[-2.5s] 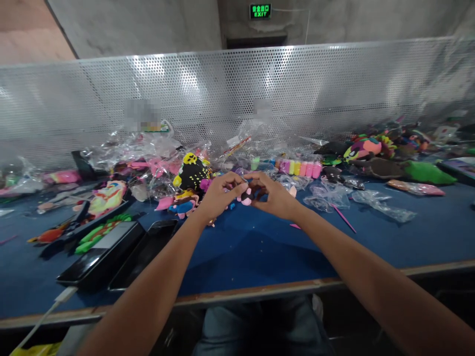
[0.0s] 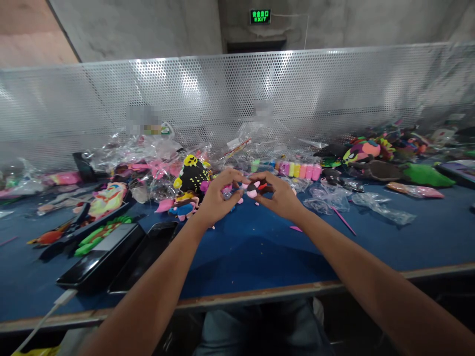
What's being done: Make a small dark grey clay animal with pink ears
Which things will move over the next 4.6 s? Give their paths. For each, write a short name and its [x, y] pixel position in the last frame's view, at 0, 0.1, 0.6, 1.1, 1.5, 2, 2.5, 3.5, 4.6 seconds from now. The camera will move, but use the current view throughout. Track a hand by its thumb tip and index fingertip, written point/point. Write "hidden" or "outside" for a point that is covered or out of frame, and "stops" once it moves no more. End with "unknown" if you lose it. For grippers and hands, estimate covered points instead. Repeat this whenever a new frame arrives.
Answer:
left hand: [246, 189]/[250, 185] [247, 190]/[249, 185] [248, 189]/[249, 181] [246, 184]/[246, 187] [245, 181]/[244, 189] [247, 183]/[244, 189] [241, 176]/[242, 185] [248, 185]/[248, 185] [250, 186]/[249, 189]

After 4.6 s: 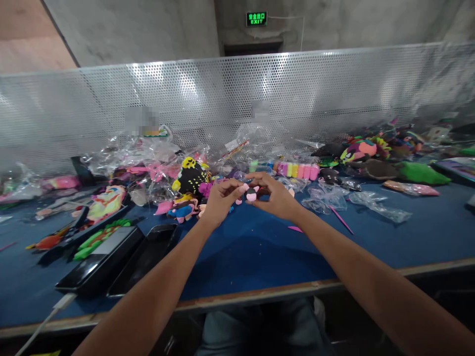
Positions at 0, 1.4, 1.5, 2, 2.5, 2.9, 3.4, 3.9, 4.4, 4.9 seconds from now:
left hand: [247, 187]/[247, 190] [248, 187]/[243, 182] [246, 182]/[244, 181] [245, 184]/[244, 182] [245, 184]/[242, 180] [249, 197]/[249, 182] [243, 188]/[241, 174] [242, 187]/[242, 184] [244, 187]/[244, 185] [243, 181]/[241, 192]

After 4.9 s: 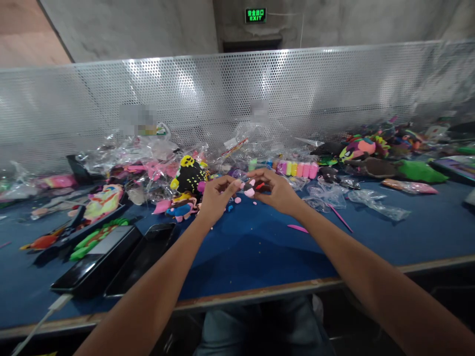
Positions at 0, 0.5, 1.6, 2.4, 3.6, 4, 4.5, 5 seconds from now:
left hand: [242, 179]/[240, 191] [240, 178]/[239, 187] [244, 182]/[241, 189] [243, 188]/[245, 184] [244, 183]/[241, 190] [246, 183]/[243, 189] [249, 193]/[248, 180] [247, 192]/[243, 181]
right hand: [250, 195]/[247, 178] [250, 196]/[246, 178] [252, 193]/[248, 176] [248, 197]/[246, 181] [250, 195]/[245, 186] [252, 195]/[245, 186] [250, 195]/[249, 172] [259, 178]/[253, 176]

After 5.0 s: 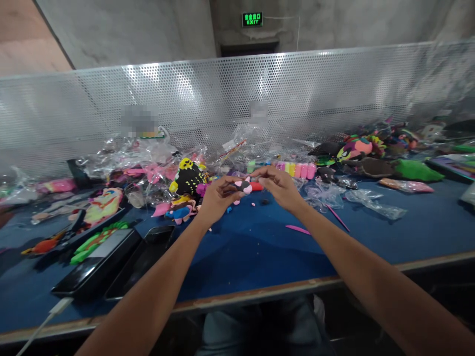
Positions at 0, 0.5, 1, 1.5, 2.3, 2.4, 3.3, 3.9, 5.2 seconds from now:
dark grey clay animal with pink ears: [243, 185] [248, 192] [248, 194] [247, 185] [237, 185] [236, 186] [247, 219] [252, 224] [252, 222]
left hand: [246, 193]/[242, 183] [249, 199]/[247, 189] [249, 199]/[249, 188] [247, 194]/[245, 184] [246, 192]/[239, 181] [246, 193]/[239, 181] [240, 226]/[255, 214] [245, 220]/[252, 222] [238, 217]/[249, 217]
right hand: [256, 180]/[251, 178] [251, 184]/[252, 190] [252, 182]/[252, 188] [250, 193]/[246, 178] [257, 188]/[252, 172] [259, 184]/[254, 172] [261, 201]/[254, 203] [257, 222]/[256, 221] [250, 213]/[250, 216]

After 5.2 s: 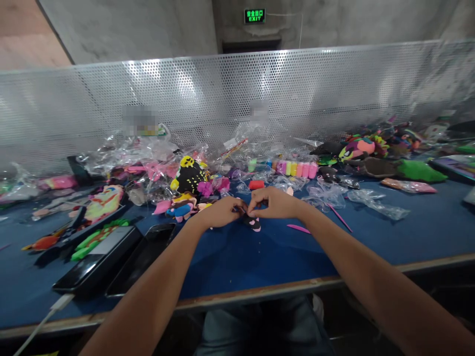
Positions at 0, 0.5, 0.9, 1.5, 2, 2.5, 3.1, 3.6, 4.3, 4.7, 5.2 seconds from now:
left hand: [239, 215]/[250, 216] [237, 215]/[247, 220] [238, 215]/[249, 220] [239, 215]/[249, 221] [241, 213]/[252, 218] [240, 218]/[255, 213] [224, 189]/[235, 187] [214, 187]/[220, 192] [226, 193]/[234, 196] [232, 209]/[232, 208] [245, 196]/[246, 194]
right hand: [251, 212]/[251, 214] [249, 221]/[248, 223] [253, 220]/[250, 223] [252, 218]/[250, 221] [263, 220]/[260, 219] [261, 214]/[258, 215] [261, 200]/[258, 201] [255, 200]/[259, 204] [256, 200]/[252, 199] [258, 195]/[254, 196] [247, 193]/[248, 198]

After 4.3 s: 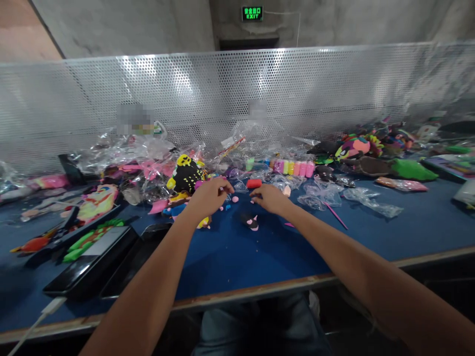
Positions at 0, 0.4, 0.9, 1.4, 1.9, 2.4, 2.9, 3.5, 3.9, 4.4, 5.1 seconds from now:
red clay in clear wrapper: [254, 183] [254, 183] [254, 183] [254, 183] [254, 183] [250, 183] [252, 184] [259, 162] [251, 172] [247, 204] [252, 193]
small blue clay piece: [228, 207] [228, 205] [226, 203] [224, 201] [221, 198] [216, 269] [220, 248] [225, 228] [225, 218] stops
left hand: [223, 192]/[232, 195] [230, 208]/[229, 207] [243, 195]/[244, 193] [239, 189]/[239, 189] [231, 202]/[233, 200] [197, 163]/[198, 186] [211, 277]/[228, 253] [222, 229]/[227, 227] [241, 187]/[238, 181] [241, 177]/[238, 178] [240, 181]/[239, 183]
right hand: [254, 199]/[249, 198] [256, 194]/[251, 194] [245, 192]/[246, 196] [256, 179]/[255, 185] [261, 182]/[257, 182] [254, 185]/[248, 185] [255, 189]/[248, 183] [251, 170]/[255, 159] [250, 178]/[249, 161] [243, 181]/[242, 184] [251, 202]/[242, 183]

